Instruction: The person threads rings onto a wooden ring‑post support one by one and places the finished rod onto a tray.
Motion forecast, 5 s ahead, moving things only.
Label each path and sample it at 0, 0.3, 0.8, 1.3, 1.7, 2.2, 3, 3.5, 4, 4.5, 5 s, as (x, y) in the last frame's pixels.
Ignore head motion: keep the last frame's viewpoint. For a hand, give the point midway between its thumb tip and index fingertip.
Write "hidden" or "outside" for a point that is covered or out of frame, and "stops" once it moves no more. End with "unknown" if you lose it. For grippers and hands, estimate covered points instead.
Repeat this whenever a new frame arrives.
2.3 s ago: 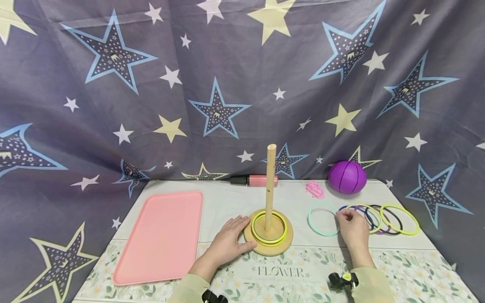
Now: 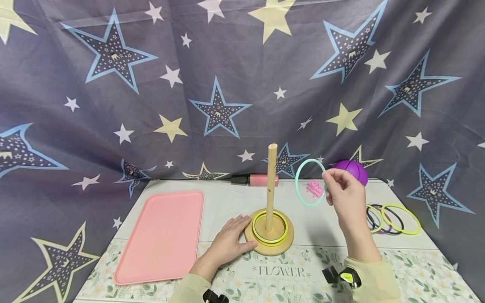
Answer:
mint green ring: (311, 182) (307, 177) (296, 169) (283, 160) (274, 161) (272, 166) (274, 183) (276, 195) (275, 207) (273, 215) (271, 221)
right hand: (319, 174) (314, 167) (305, 159) (294, 149) (288, 151) (285, 158) (286, 175) (286, 186) (284, 198) (281, 206) (278, 211)

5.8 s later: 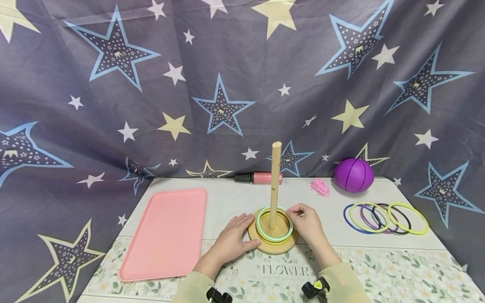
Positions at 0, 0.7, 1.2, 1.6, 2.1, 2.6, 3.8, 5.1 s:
right hand: (283, 212) (281, 213) (281, 213) (292, 207) (316, 202) (340, 203) (377, 212) (385, 219)

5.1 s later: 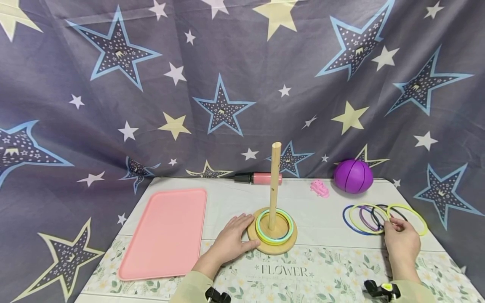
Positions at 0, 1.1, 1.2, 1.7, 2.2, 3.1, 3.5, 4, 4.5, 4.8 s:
yellow-green ring: (369, 219) (368, 215) (367, 215) (363, 206) (354, 193) (341, 174) (334, 166) (321, 157) (304, 154) (295, 154)
right hand: (384, 220) (382, 215) (381, 214) (375, 205) (368, 191) (356, 170) (350, 161) (338, 152) (322, 147) (311, 147)

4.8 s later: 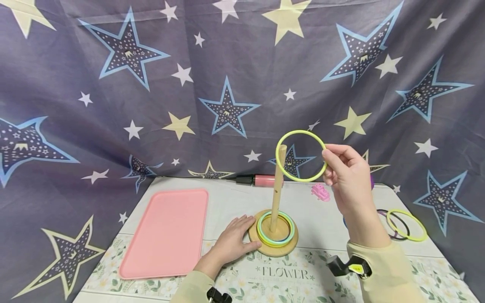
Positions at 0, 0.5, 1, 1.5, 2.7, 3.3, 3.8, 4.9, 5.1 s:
yellow-green ring: (302, 156) (290, 159) (283, 170) (281, 183) (279, 207) (278, 215) (277, 221) (276, 225) (276, 225)
right hand: (317, 150) (305, 154) (297, 164) (293, 177) (289, 200) (287, 206) (286, 211) (285, 216) (284, 216)

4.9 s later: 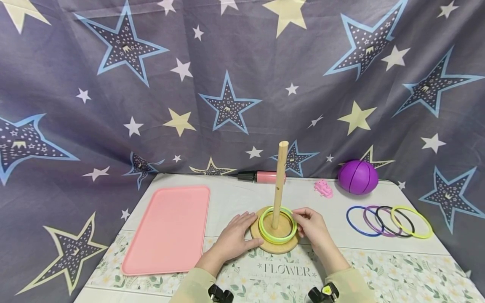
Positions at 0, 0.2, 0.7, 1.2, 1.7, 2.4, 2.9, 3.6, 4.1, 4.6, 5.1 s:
right hand: (287, 213) (286, 213) (287, 213) (298, 207) (320, 205) (349, 206) (366, 208) (371, 213) (378, 215) (375, 217) (372, 219)

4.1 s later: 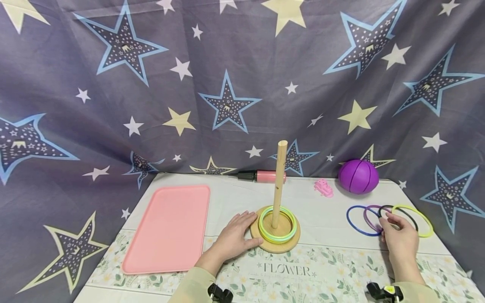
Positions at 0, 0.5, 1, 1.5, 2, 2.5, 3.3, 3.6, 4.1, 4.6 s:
black ring: (398, 221) (394, 219) (387, 217) (384, 212) (387, 212) (389, 210) (370, 204) (357, 198) (340, 185) (333, 174)
purple ring: (383, 221) (382, 219) (382, 219) (379, 218) (377, 218) (369, 218) (358, 216) stops
right hand: (378, 215) (375, 217) (373, 219) (372, 215) (378, 211) (385, 208) (382, 199) (372, 191) (355, 178) (349, 164)

